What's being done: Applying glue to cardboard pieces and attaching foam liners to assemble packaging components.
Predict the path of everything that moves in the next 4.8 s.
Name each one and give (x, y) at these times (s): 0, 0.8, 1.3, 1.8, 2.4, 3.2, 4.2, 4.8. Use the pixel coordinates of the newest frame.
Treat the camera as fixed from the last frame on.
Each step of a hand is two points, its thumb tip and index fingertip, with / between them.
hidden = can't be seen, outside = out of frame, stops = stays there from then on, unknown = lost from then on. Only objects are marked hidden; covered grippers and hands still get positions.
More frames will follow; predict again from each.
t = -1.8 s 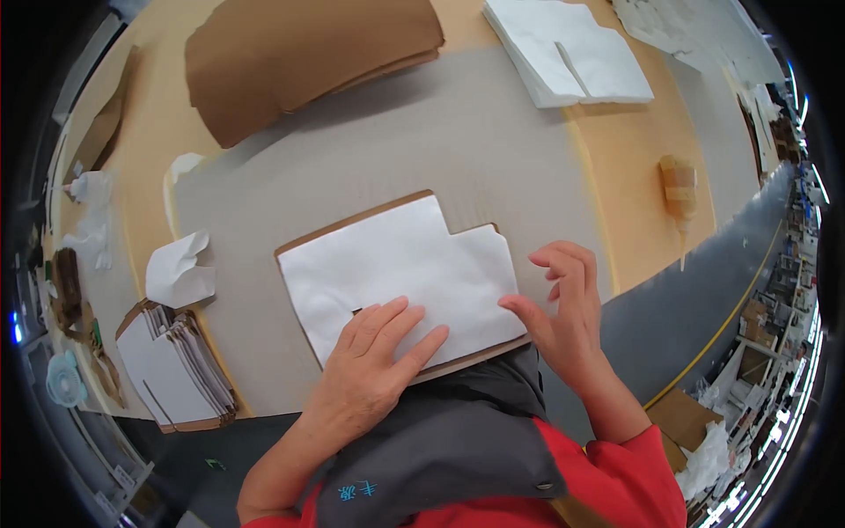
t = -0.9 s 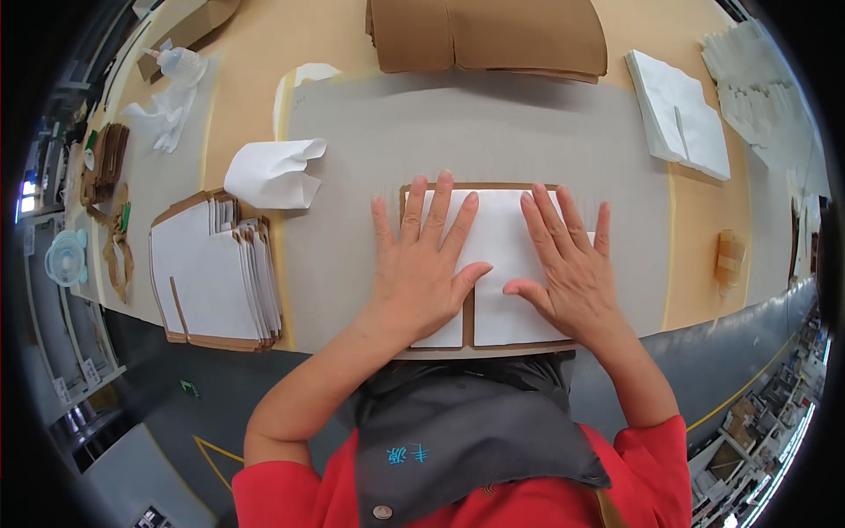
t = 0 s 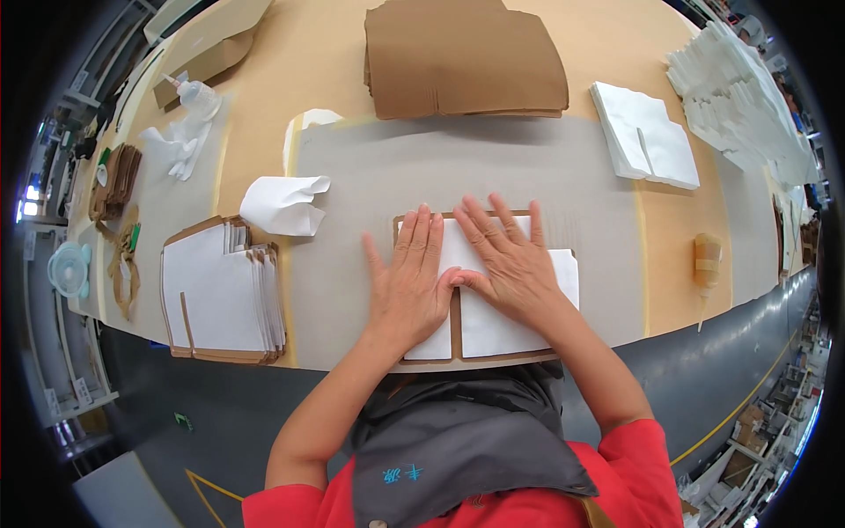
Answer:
brown cardboard piece with white lining: (483, 285) (483, 285) (483, 285) (483, 285) (483, 285) (483, 285) (483, 282) (462, 295)
white foam liner with slit: (485, 286) (485, 286) (480, 284) (477, 283) (466, 281) (549, 419) (640, 254) (640, 254)
left hand: (448, 270)/(434, 216) (456, 352)/(440, 288) (400, 284)/(371, 239) (406, 287)/(382, 245) (428, 261)/(418, 249) (412, 245)/(412, 233) (486, 416)/(518, 367) (392, 349)/(386, 310)
right hand: (454, 280)/(469, 205) (482, 287)/(506, 204) (444, 238)/(440, 231) (449, 235)/(441, 231) (452, 248)/(442, 215) (556, 463)/(553, 465) (517, 227)/(517, 204) (618, 243)/(618, 239)

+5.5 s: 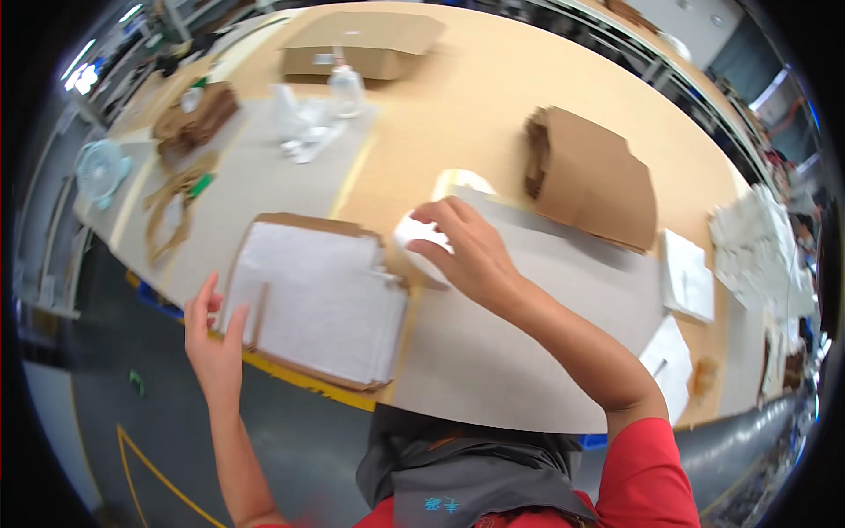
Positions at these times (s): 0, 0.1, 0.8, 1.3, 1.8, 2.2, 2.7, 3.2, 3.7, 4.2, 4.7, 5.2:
plain brown cardboard piece: hidden hidden (613, 185) (620, 181) (669, 252) (569, 369) (565, 372) stops
amber glue squeeze bottle: (704, 376) (704, 376) (704, 376) (704, 376) (704, 376) (704, 376) (704, 376) (718, 386) (727, 394) (710, 401) (704, 380) (677, 369)
left hand: (250, 314)/(227, 277) (336, 350)/(327, 295) (573, 399)/(579, 378) (587, 154)/(581, 167) (655, 256)/(682, 215) (526, 353)/(529, 334) (523, 360)/(524, 341) (559, 415)/(577, 370) (608, 418)/(630, 379) (567, 427)/(578, 373) (185, 525)/(139, 477) outside
right hand: (421, 242)/(427, 214) (510, 236)/(517, 215) (561, 225)/(566, 200) (613, 205)/(616, 194) (686, 261)/(677, 240) (624, 362)/(632, 369) (618, 372)/(629, 378) (705, 362)/(728, 354) (738, 375)/(729, 374) (729, 408)/(719, 383) (722, 393)/(715, 364) (697, 381)/(687, 357)

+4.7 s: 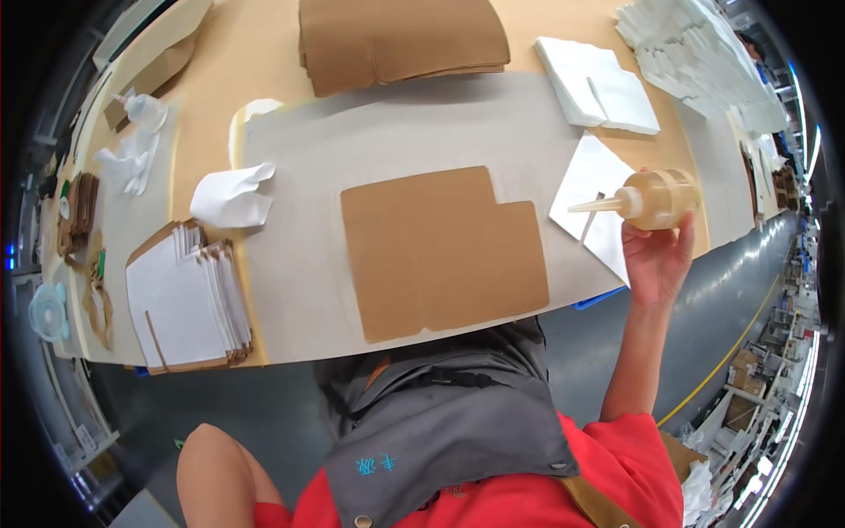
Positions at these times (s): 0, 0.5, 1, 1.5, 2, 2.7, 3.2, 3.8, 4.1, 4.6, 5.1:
amber glue squeeze bottle: (654, 199) (604, 192) (519, 202) (443, 207) (440, 230) (493, 236) (561, 237) (588, 221) (595, 245) (620, 247) (627, 292)
right hand: (688, 213)/(662, 174) (640, 204)/(613, 175) (525, 251)/(540, 160) (422, 273)/(451, 170) (419, 303)/(443, 191) (461, 309)/(509, 205) (519, 288)/(581, 204) (592, 249)/(610, 193) (590, 273)/(615, 214) (624, 271)/(646, 226) (634, 316)/(646, 263)

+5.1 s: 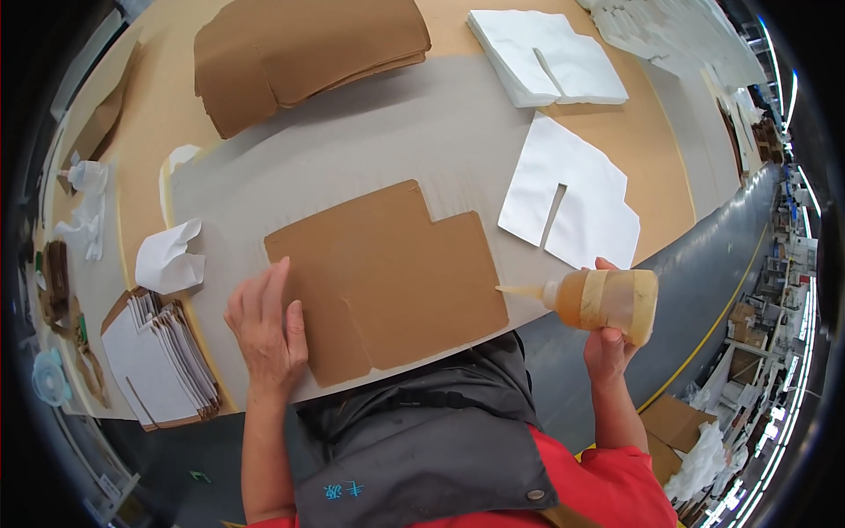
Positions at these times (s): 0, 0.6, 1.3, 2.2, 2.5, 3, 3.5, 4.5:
amber glue squeeze bottle: (603, 301) (578, 334) (521, 298) (475, 289) (479, 291) (500, 355) (452, 260) (449, 334)
left hand: (293, 305)/(282, 263) (287, 303)/(277, 261) (288, 317)/(280, 283) (308, 334)/(307, 314) (304, 333)/(307, 315) (298, 330)/(300, 310) (280, 340)/(277, 321) (278, 338)/(278, 321)
right hand: (611, 336)/(627, 262) (586, 366)/(599, 295) (569, 309)/(515, 260) (469, 348)/(515, 232) (492, 332)/(509, 229) (500, 406)/(529, 294) (484, 288)/(482, 199) (458, 377)/(471, 272)

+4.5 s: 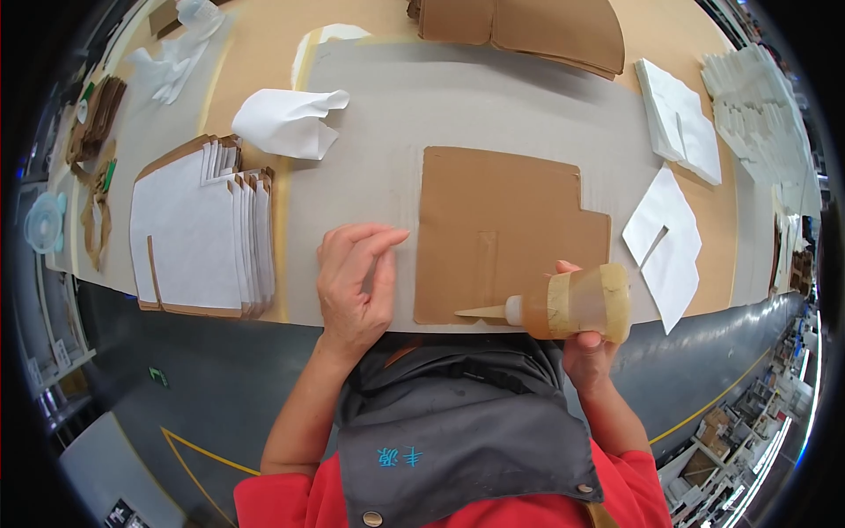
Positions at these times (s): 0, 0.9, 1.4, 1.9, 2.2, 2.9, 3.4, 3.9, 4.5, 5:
white foam liner with slit: (664, 244) (664, 244) (664, 244) (664, 244) (664, 244) (674, 248) (750, 291) (559, 239) (520, 281) (519, 247)
amber glue squeeze bottle: (576, 305) (563, 139) (551, 209) (605, 246) (739, 229) stops
left hand: (384, 252)/(399, 234) (389, 260)/(402, 238) (383, 257)/(401, 237) (385, 246)/(404, 229) (357, 251)/(372, 234) (634, 211)/(642, 173) (730, 271)/(732, 265) (474, 252)/(475, 230) (441, 294)/(453, 256) (452, 245)/(459, 207)
right hand: (588, 342)/(591, 262) (593, 143)/(565, 123) (582, 217)/(561, 174) (663, 243)/(608, 208) (746, 209)/(740, 207) (674, 205)/(677, 204) (755, 328)/(754, 256) (615, 292)/(610, 277) (591, 302)/(580, 294) (596, 267)/(582, 262)

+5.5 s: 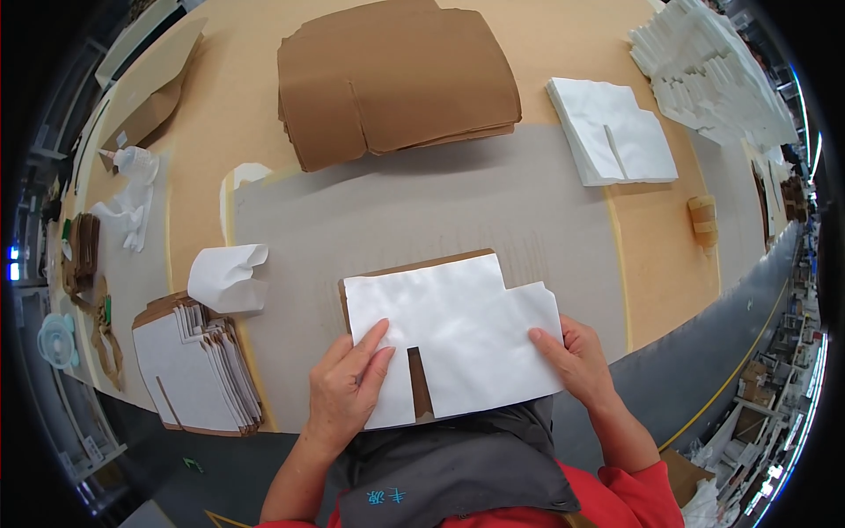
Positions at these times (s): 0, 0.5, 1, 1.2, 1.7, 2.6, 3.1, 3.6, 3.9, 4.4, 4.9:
left hand: (387, 352)/(382, 322) (393, 350)/(386, 322) (394, 348)/(387, 320) (393, 346)/(386, 318) (388, 377)/(372, 333) (390, 395)/(366, 359) (419, 410)/(439, 388) (414, 409)/(437, 396) (404, 405)/(428, 395) (402, 407)/(430, 395) (419, 340)/(414, 290)
right hand: (533, 330)/(525, 327) (536, 331)/(528, 326) (539, 328)/(530, 323) (538, 327)/(529, 323) (535, 335)/(535, 329) (540, 336)/(543, 333) (538, 338)/(540, 332) (542, 345)/(547, 334) (544, 350)/(550, 333) (543, 350)/(557, 329) (435, 366)/(443, 284)

